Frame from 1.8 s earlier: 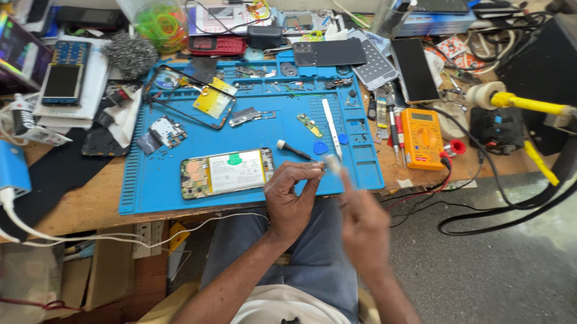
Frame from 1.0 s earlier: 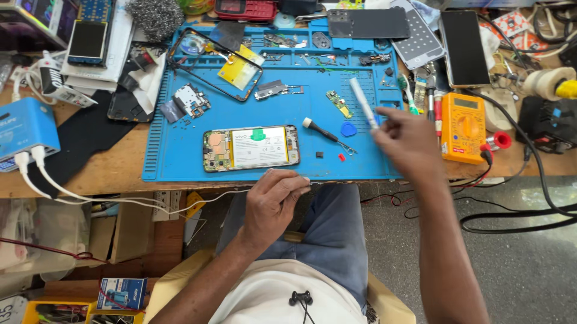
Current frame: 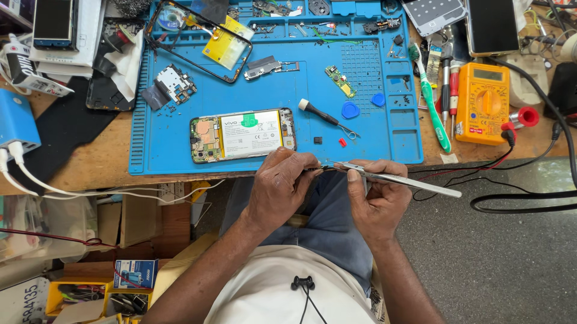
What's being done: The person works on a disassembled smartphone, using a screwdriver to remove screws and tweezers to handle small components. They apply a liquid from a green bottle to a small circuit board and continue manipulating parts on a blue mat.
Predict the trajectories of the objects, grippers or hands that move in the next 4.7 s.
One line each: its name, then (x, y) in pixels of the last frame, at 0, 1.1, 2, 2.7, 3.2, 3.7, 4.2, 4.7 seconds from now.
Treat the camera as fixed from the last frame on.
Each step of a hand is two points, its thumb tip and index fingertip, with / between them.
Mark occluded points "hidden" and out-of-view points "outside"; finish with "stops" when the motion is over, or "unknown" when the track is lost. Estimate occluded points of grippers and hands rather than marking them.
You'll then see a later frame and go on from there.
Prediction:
long metal tweezers: (397, 179) (392, 165) (391, 171) (395, 169) (376, 213) (398, 204) (390, 190) (384, 181)
small green circuit board: (326, 167) (326, 167) (325, 168) (325, 166) (314, 162) (321, 164) stops
right hand: (354, 174)/(370, 166) (353, 167)/(366, 158) (354, 169)/(367, 161) (361, 168)/(374, 161) (359, 191)/(368, 193) (362, 183)/(362, 176) (351, 172)/(350, 166) (345, 170)/(344, 165)

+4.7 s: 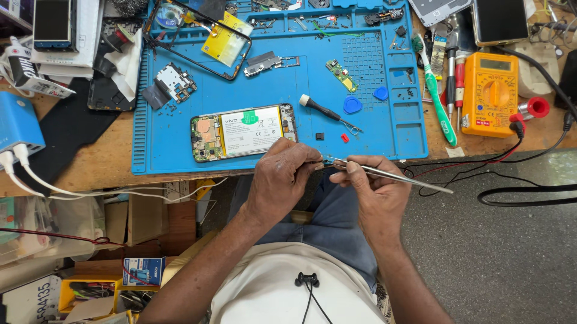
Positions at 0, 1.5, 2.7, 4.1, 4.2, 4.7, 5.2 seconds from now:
long metal tweezers: (389, 176) (410, 222) (391, 173) (405, 208) (393, 215) (399, 206) (392, 197)
right hand: (350, 165)/(349, 160) (375, 196)/(384, 184) (343, 167)/(343, 159) (372, 178)/(378, 171) (372, 187)/(378, 184) (360, 182)/(360, 174) (352, 175)/(351, 165)

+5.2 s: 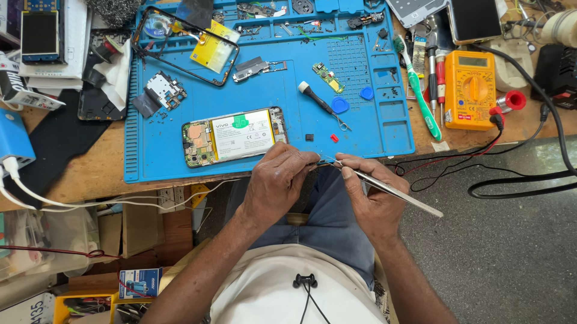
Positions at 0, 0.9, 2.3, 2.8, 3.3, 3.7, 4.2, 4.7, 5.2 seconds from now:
long metal tweezers: (384, 188) (377, 171) (385, 207) (354, 191) (395, 195) (377, 192) (372, 184) (371, 181) (375, 188)
small green circuit board: (325, 162) (320, 163) (322, 157) (320, 160) (314, 157) (315, 157) (317, 156) (315, 162) (313, 162)
left hand: (314, 166)/(316, 156) (310, 166)/(311, 160) (326, 165)/(316, 162) (304, 160)/(312, 145) (303, 161)/(304, 155) (302, 159)/(304, 157) (301, 158)/(303, 155) (298, 164)/(300, 162) (300, 166)/(299, 161)
right hand: (344, 169)/(343, 160) (347, 163)/(343, 158) (360, 176)/(360, 158) (330, 167)/(336, 158) (390, 174)/(362, 150) (339, 174)/(342, 158) (331, 167)/(333, 156) (334, 172)/(332, 162) (339, 175)/(338, 164)

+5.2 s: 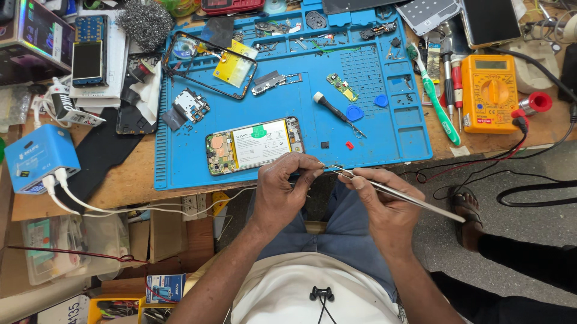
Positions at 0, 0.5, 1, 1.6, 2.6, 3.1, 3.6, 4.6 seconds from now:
long metal tweezers: (394, 193) (388, 196) (381, 198) (376, 187) (389, 221) (396, 203) (385, 191) (390, 193)
right hand: (357, 180)/(356, 169) (348, 182)/(348, 171) (349, 186)/(347, 175) (359, 179)/(350, 175) (367, 194)/(370, 189) (353, 185)/(353, 176) (342, 178)/(343, 168) (347, 183)/(346, 173)

